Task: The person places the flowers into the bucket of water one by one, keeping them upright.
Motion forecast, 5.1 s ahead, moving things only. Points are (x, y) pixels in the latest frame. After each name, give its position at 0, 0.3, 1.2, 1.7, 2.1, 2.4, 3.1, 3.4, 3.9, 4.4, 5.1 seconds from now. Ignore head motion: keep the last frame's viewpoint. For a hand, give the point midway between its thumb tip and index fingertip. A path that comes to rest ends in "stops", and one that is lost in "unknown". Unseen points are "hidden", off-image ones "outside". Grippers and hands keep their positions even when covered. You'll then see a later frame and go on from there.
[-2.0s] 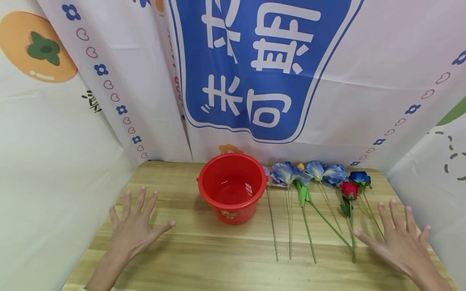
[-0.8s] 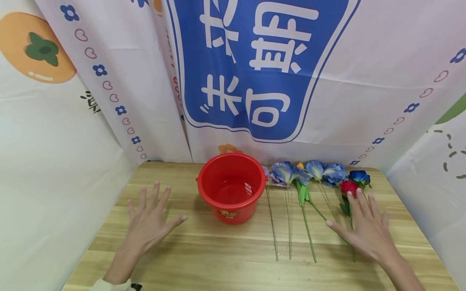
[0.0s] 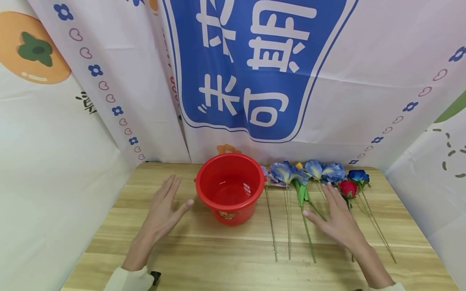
blue artificial iris: (285, 175) (285, 175) (285, 175) (285, 175) (284, 173) (291, 168) (296, 145) (292, 133) (284, 119) (278, 107) (262, 98)
left hand: (181, 187) (187, 180) (195, 177) stops
right hand: (307, 196) (300, 192) (286, 188) (281, 194) (281, 195) (286, 188) (286, 171) (281, 161) (274, 148) (266, 138) (249, 130)

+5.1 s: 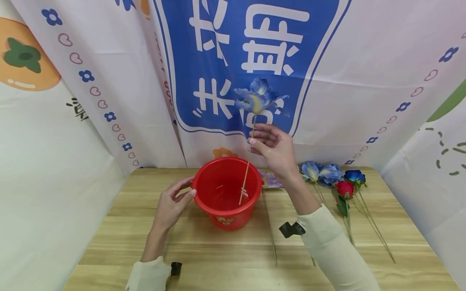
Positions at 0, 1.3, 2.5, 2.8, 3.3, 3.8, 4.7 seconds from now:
blue artificial iris: (257, 101) (228, 132) (213, 149) stops
right hand: (245, 134) (222, 158) (225, 163) (243, 161) (265, 169) (269, 181) (266, 191)

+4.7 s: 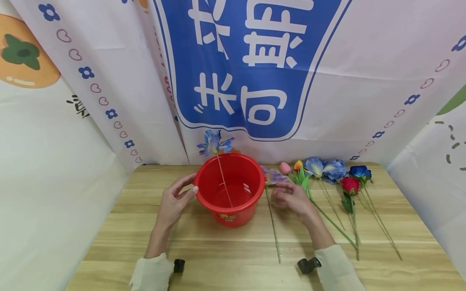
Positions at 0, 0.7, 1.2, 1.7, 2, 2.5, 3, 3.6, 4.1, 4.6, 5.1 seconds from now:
purple artificial iris: (272, 177) (273, 178) (274, 176) (276, 166) (277, 162) (276, 156) (278, 144) (267, 115) (256, 97) (248, 99) (240, 118)
right hand: (269, 188) (264, 196) (263, 196) (269, 188) (269, 184) (268, 181) (269, 173) (259, 145) (245, 129) (238, 131) (231, 146)

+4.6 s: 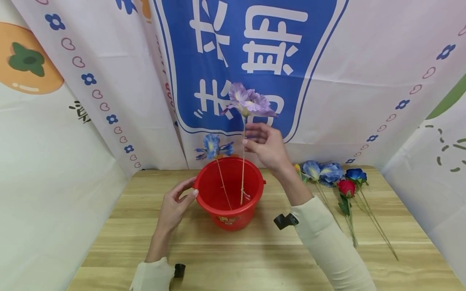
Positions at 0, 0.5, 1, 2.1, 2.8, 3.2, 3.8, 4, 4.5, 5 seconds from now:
purple artificial iris: (247, 104) (239, 122) (232, 133) (224, 145) stops
right hand: (237, 135) (231, 149) (225, 158) (219, 166) (231, 163) (251, 160) (285, 165) (293, 168) (301, 176) (301, 185)

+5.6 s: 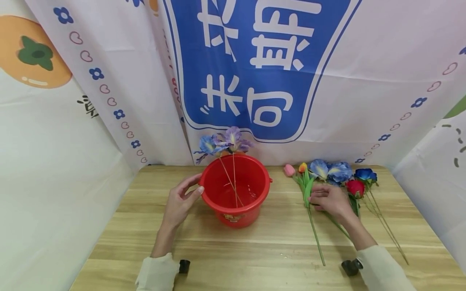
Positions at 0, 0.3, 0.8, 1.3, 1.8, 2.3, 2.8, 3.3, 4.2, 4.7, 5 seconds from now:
orange-yellow artificial tulip: (307, 197) (303, 197) (300, 197) (302, 193) (301, 184) (294, 172) (294, 170) (292, 169) (276, 134) (266, 125) (258, 134)
right hand: (303, 194) (300, 197) (297, 199) (298, 193) (300, 180) (290, 171) (290, 169) (288, 169) (272, 133) (262, 124) (255, 132)

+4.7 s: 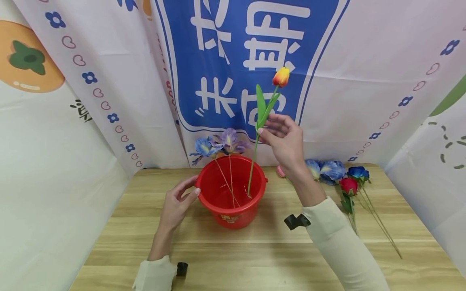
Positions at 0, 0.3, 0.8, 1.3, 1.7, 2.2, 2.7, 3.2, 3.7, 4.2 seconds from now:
orange-yellow artificial tulip: (260, 125) (252, 135) (244, 147) (236, 165) stops
pink artificial tulip: (281, 172) (281, 172) (281, 172) (281, 172) (281, 172) (281, 172) (281, 172) (281, 172) (304, 195) (303, 193)
right hand: (256, 124) (250, 133) (241, 145) (237, 152) (252, 155) (284, 161) (297, 172) (298, 184) (296, 191) (297, 190)

